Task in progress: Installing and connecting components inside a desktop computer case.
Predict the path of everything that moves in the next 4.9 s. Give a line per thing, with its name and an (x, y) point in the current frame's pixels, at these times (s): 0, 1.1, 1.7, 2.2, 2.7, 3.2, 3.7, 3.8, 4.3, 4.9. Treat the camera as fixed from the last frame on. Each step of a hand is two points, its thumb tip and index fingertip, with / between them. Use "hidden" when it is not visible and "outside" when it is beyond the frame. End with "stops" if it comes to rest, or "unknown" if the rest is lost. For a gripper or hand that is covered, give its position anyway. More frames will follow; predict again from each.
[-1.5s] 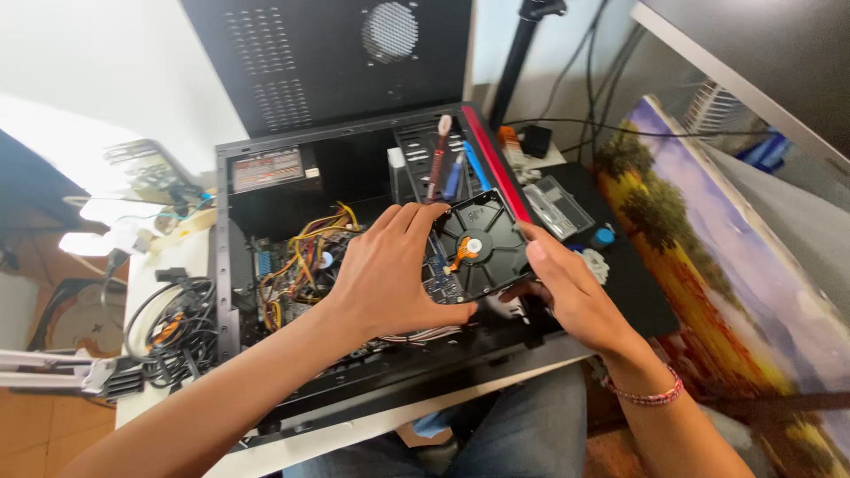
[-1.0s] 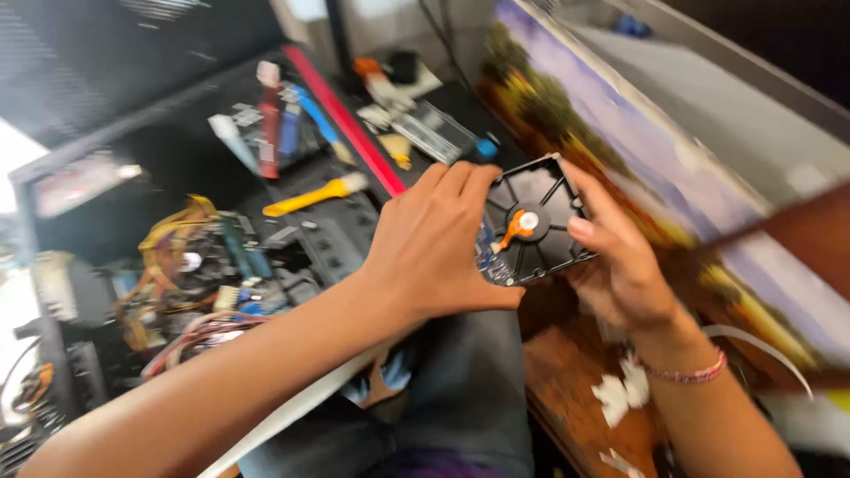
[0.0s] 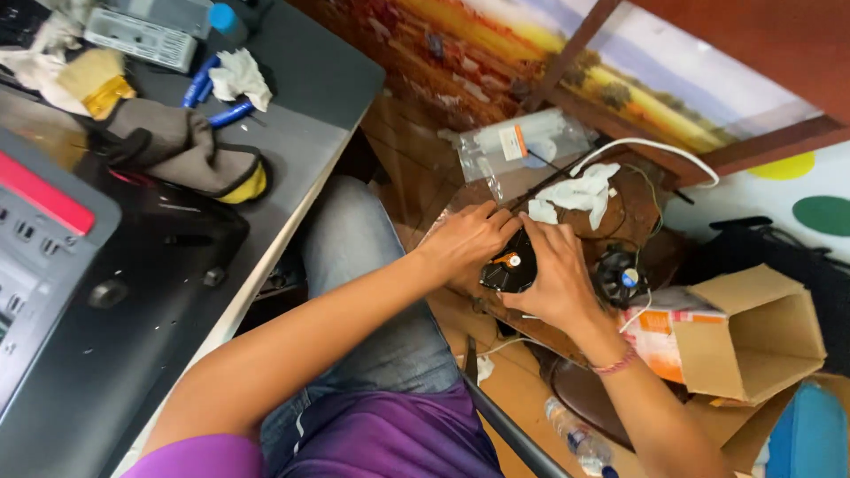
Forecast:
black hard drive: (511, 259) (492, 230) (490, 236) (490, 234) (488, 238) (489, 238) (485, 238) (485, 238) (485, 236) (436, 266)
small white tissue scrap: hidden hidden hidden hidden (501, 277) (505, 274) (526, 267) (535, 267) (537, 262) (540, 257)
left hand: (478, 295)/(511, 218) (467, 275)/(462, 230) (474, 283)/(463, 223) (474, 275)/(460, 220) (486, 298)/(464, 211) (490, 289)/(462, 206) (481, 289)/(458, 208) (481, 291)/(460, 209) (495, 280)/(465, 215) (387, 254)/(383, 244)
right hand: (505, 295)/(527, 213) (472, 256)/(521, 240) (468, 254)/(524, 232) (481, 253)/(514, 244) (497, 287)/(516, 256) (498, 279)/(505, 264) (531, 271)/(542, 262) (539, 269)/(551, 259) (505, 259)/(518, 255) (405, 229)/(405, 238)

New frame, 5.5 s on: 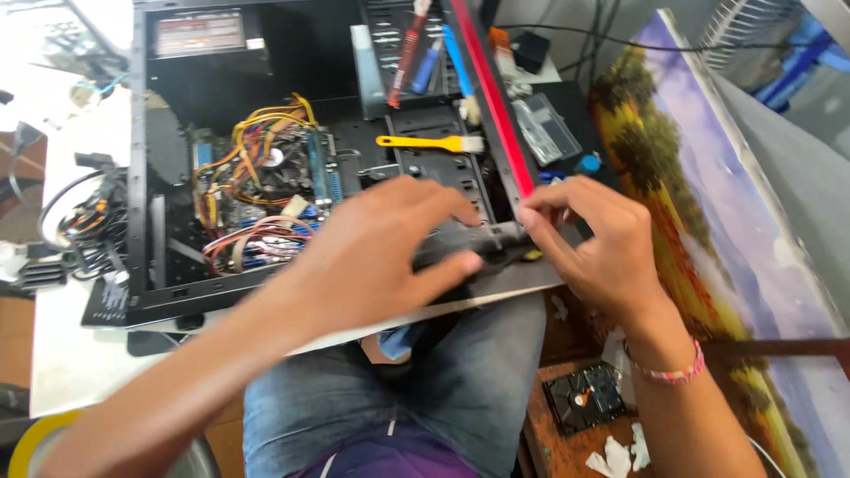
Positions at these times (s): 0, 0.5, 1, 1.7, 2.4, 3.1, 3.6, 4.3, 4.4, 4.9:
blue-handled screwdriver: (428, 65) (428, 65) (428, 65) (428, 65) (428, 65) (425, 84) (423, 97) (428, 77) (440, 46) (479, 168)
metal tweezers: hidden hidden hidden hidden (441, 44) (366, 46) (375, 54) (391, 127) (395, 138) (399, 135)
left hand: (473, 266)/(468, 222) (374, 161)/(371, 128) (388, 94)/(386, 54) (383, 101)/(385, 65) (383, 93)/(385, 67) (371, 45)/(362, 51) (380, 78)/(369, 60) (394, 149)/(386, 131) stops
right hand: (527, 211)/(533, 204) (451, 113)/(454, 100) (434, 70)/(450, 72) (431, 75)/(445, 79) (433, 73)/(460, 74) (387, 66)/(390, 66) (419, 95)/(414, 71) (426, 72)/(419, 55) (422, 51)/(429, 15) (446, 161)/(459, 149)

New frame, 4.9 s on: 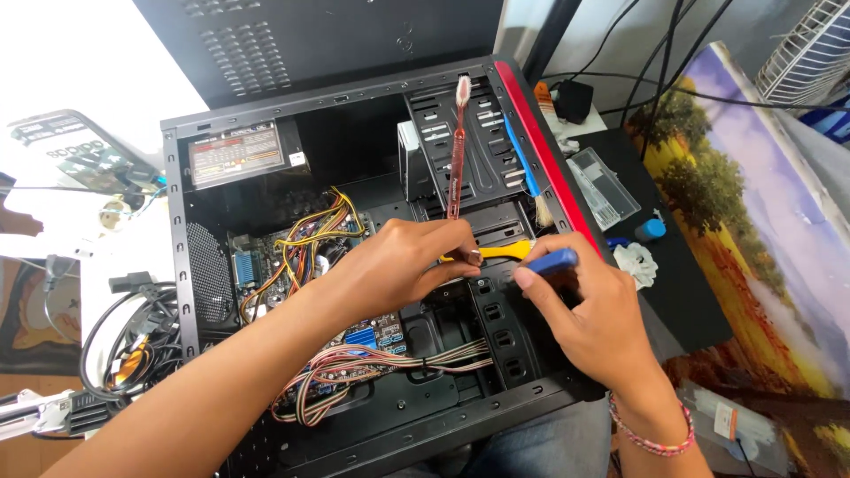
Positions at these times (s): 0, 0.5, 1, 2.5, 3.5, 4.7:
blue-handled screwdriver: (546, 263) (537, 275) (532, 275) stops
metal tweezers: (471, 256) (470, 261) (477, 267) (472, 270) (465, 273) (466, 282)
left hand: (475, 275)/(459, 255) (474, 278)/(461, 259) (482, 280)/(467, 266) (479, 282)/(461, 270) (473, 282)/(449, 280) (470, 290)/(458, 284)
right hand: (522, 276)/(535, 260) (515, 285)/(527, 264) (511, 289)/(525, 261) (509, 288)/(521, 265) (510, 286)/(521, 263) (512, 281)/(520, 262)

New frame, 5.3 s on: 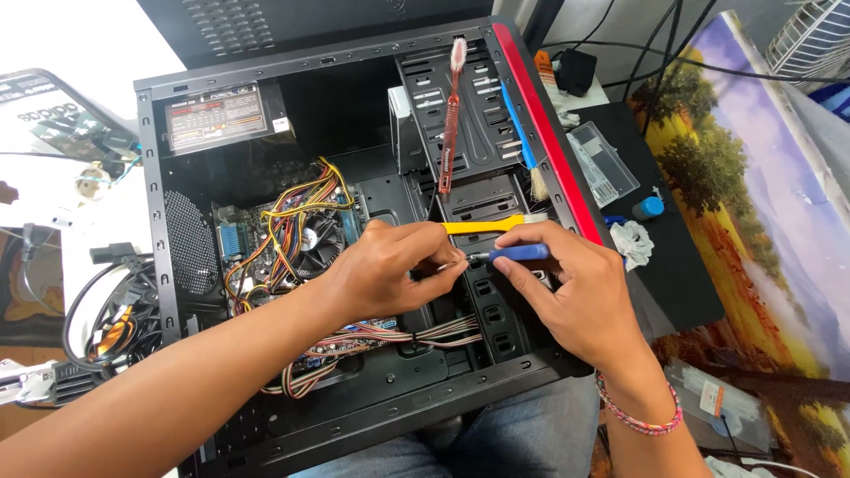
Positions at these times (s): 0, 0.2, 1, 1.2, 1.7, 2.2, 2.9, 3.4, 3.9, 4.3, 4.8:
left hand: (460, 267)/(432, 263) (459, 268)/(433, 263) (466, 268)/(442, 257) (465, 268)/(448, 258) (466, 265)/(444, 256) (466, 262)/(444, 254) (459, 261)/(436, 255) (459, 263)/(433, 253) (461, 264)/(439, 253) stops
right hand: (501, 263)/(505, 238) (499, 264)/(503, 239) (512, 238)/(509, 218) (514, 248)/(512, 214) (520, 248)/(529, 231) (523, 248)/(516, 225) (531, 252)/(523, 235) (535, 253)/(539, 236) (533, 252)/(529, 241) (535, 244)/(529, 223) (535, 253)/(527, 231)

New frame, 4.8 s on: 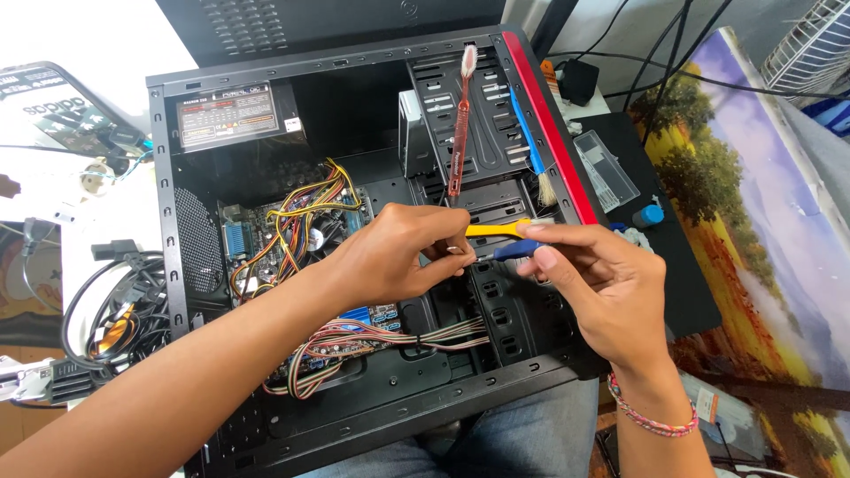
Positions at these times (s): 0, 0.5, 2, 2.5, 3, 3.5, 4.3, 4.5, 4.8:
metal tweezers: (454, 250) (454, 249) (456, 246) (442, 238) (442, 238) (442, 235) stops
left hand: (470, 263)/(450, 250) (470, 263)/(447, 249) (471, 260)/(448, 247) (463, 250)/(432, 245) (456, 247)/(423, 246) (450, 238)/(414, 237) (453, 236)/(425, 234) stops
right hand: (544, 252)/(535, 230) (542, 255)/(544, 230) (539, 261)/(541, 244) (546, 251)/(545, 233) (545, 250)/(545, 232) (548, 247)/(552, 218) (555, 244)/(555, 222) stops

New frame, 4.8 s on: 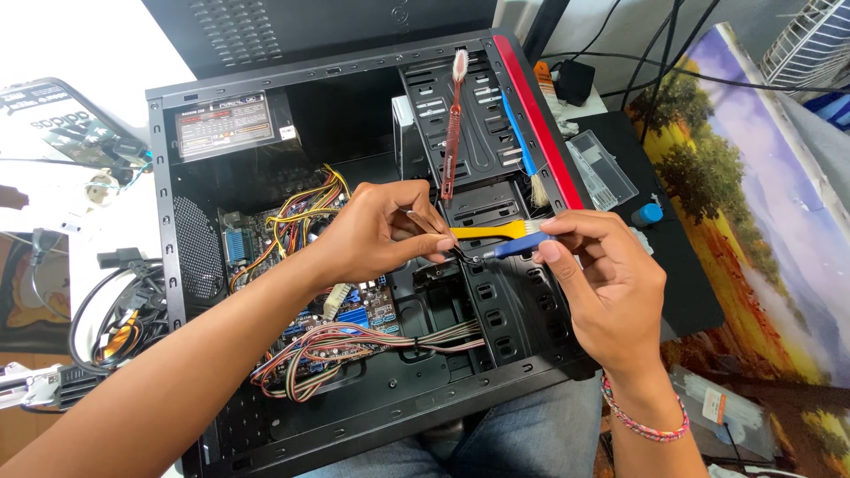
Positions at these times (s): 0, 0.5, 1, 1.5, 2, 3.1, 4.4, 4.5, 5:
blue-handled screwdriver: (521, 246) (519, 247) (520, 246) (527, 245) (522, 267) (484, 264) (530, 277) stops
metal tweezers: (436, 234) (435, 231) (434, 228) (432, 226) (426, 219) (421, 217) (473, 252) (488, 255) (600, 191)
left hand: (447, 239)/(422, 235) (446, 236)/(420, 231) (448, 231)/(422, 228) (446, 230)/(422, 226) (441, 228)/(418, 223) (440, 227)/(417, 220) (487, 261)/(468, 250) (502, 264)/(484, 251) (601, 200)/(590, 183)
right hand: (546, 246)/(548, 226) (546, 248)/(548, 227) (546, 247)/(550, 227) (555, 247)/(560, 229) (546, 242)/(542, 226) (469, 279)/(478, 255) (588, 226)/(595, 214) (630, 212)/(632, 201) (676, 192)/(681, 176)

